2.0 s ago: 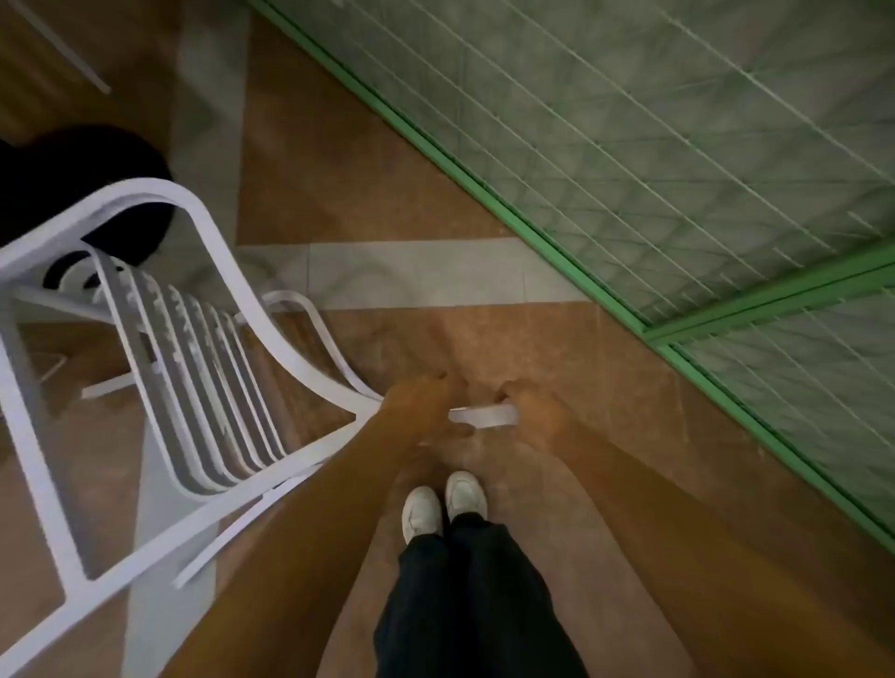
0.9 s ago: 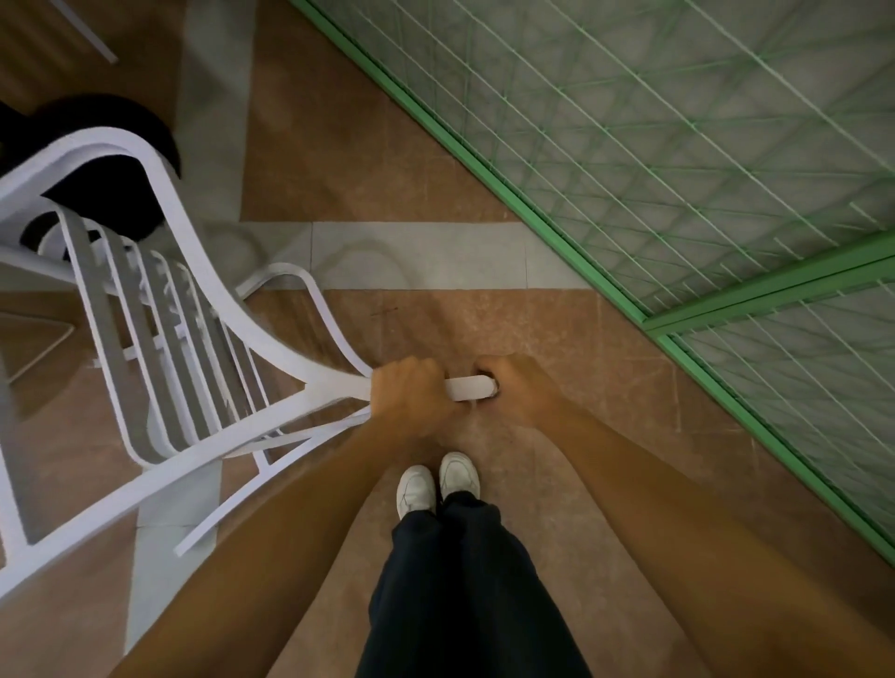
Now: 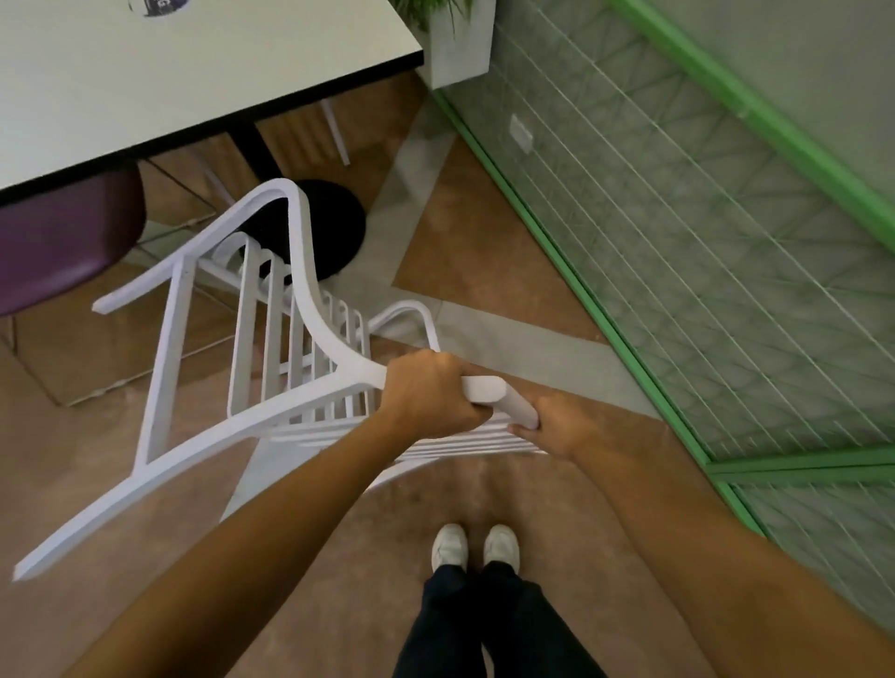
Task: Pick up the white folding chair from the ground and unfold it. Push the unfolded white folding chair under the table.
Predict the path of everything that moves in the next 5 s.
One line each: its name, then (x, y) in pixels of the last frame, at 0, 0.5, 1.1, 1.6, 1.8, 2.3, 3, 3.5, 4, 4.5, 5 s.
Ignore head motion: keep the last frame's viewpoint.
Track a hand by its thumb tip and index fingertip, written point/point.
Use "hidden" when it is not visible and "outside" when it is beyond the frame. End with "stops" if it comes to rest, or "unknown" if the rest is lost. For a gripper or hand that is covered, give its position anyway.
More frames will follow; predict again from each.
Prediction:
white slatted chair: (310, 384) (283, 394) (284, 388) (250, 390) (243, 387) (267, 395) (287, 409) (341, 388) (354, 380) (348, 383) (356, 386)
left hand: (490, 401)/(474, 381) (475, 386)/(465, 369) (437, 403)/(436, 402) (369, 390)/(364, 381) (337, 382)/(327, 369) (330, 389)/(297, 376) (265, 462)/(209, 452) (285, 447)/(250, 440) (283, 450)/(270, 433) (297, 452)/(277, 435) (304, 425)/(292, 439)
right hand: (508, 425)/(519, 407) (475, 427)/(487, 411) (452, 426)/(461, 415) (437, 423)/(454, 406) (416, 408)/(448, 394) (430, 382)/(477, 357) (372, 412)/(413, 379) (384, 412)/(413, 391) (408, 426)/(419, 407) (408, 425)/(417, 411) (444, 406)/(479, 397)

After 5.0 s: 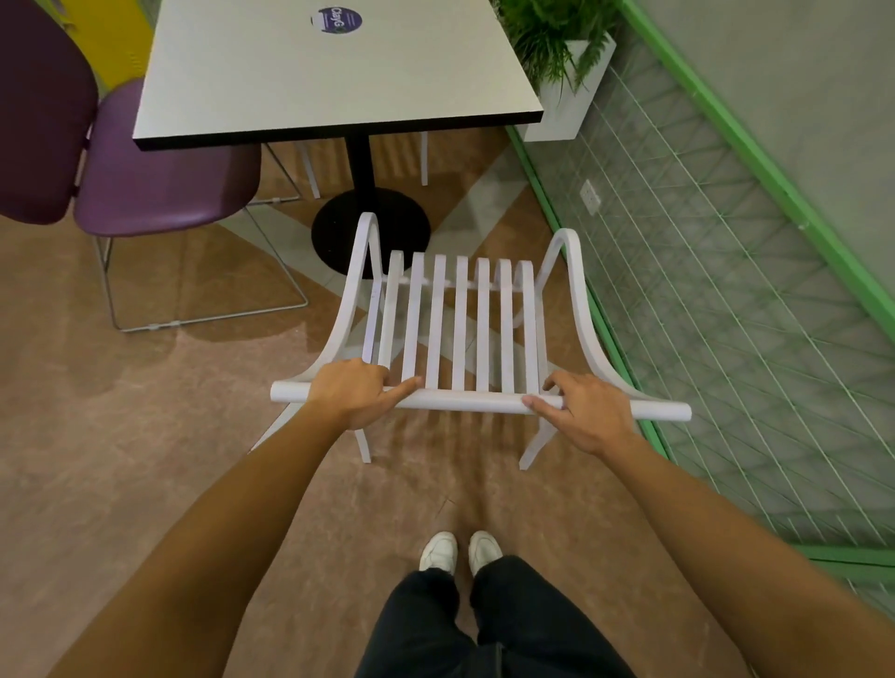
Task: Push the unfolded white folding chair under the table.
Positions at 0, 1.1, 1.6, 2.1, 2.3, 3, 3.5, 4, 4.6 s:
white slatted chair: (456, 359) (464, 335) (443, 296) (405, 251) (401, 239) (401, 228) (399, 229) (395, 228) (396, 237)
left hand: (418, 377)/(387, 391) (404, 354)/(383, 383) (385, 315)/(366, 343) (356, 274)/(339, 304) (349, 260)/(333, 291) (351, 245)/(336, 273) (351, 245)/(334, 275) (350, 244)/(340, 271) (355, 251)/(343, 281)
right hand: (527, 393)/(549, 397) (542, 339)/(561, 365) (519, 301)/(535, 321) (481, 255)/(494, 275) (472, 246)/(487, 265) (471, 236)/(485, 254) (472, 236)/(488, 258) (465, 239)/(484, 264) (469, 251)/(486, 265)

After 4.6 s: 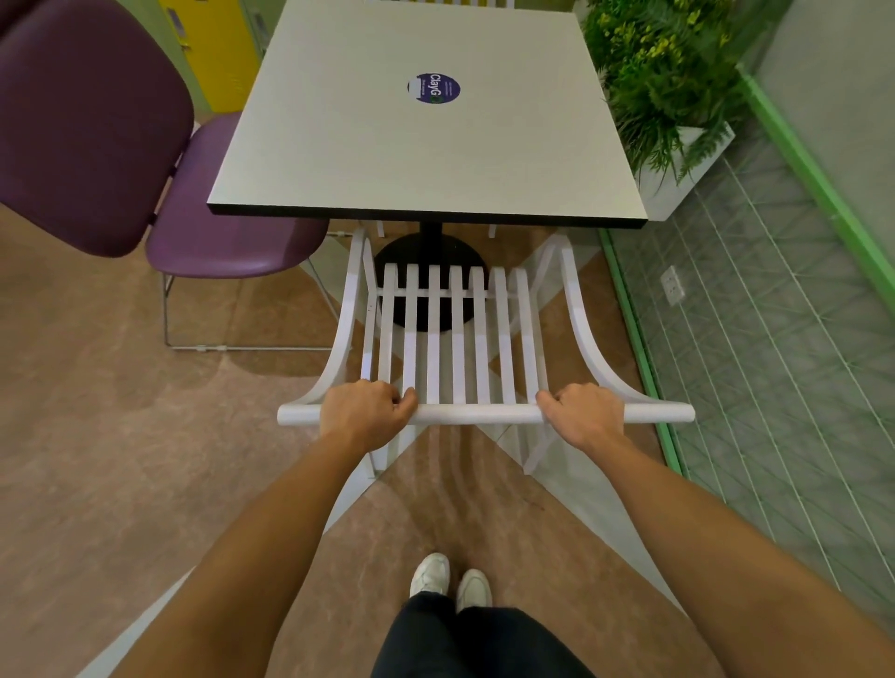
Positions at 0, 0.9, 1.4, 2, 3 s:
white slatted chair: (460, 368) (457, 378) (456, 383) stops
left hand: (412, 387)/(392, 410) (407, 398)/(386, 419) (409, 403)/(387, 425) (406, 405)/(386, 427) (406, 408)/(383, 431)
right hand: (543, 395)/(560, 414) (556, 404)/(569, 430) (562, 406)/(567, 431) (558, 410)/(568, 437) (565, 412)/(573, 433)

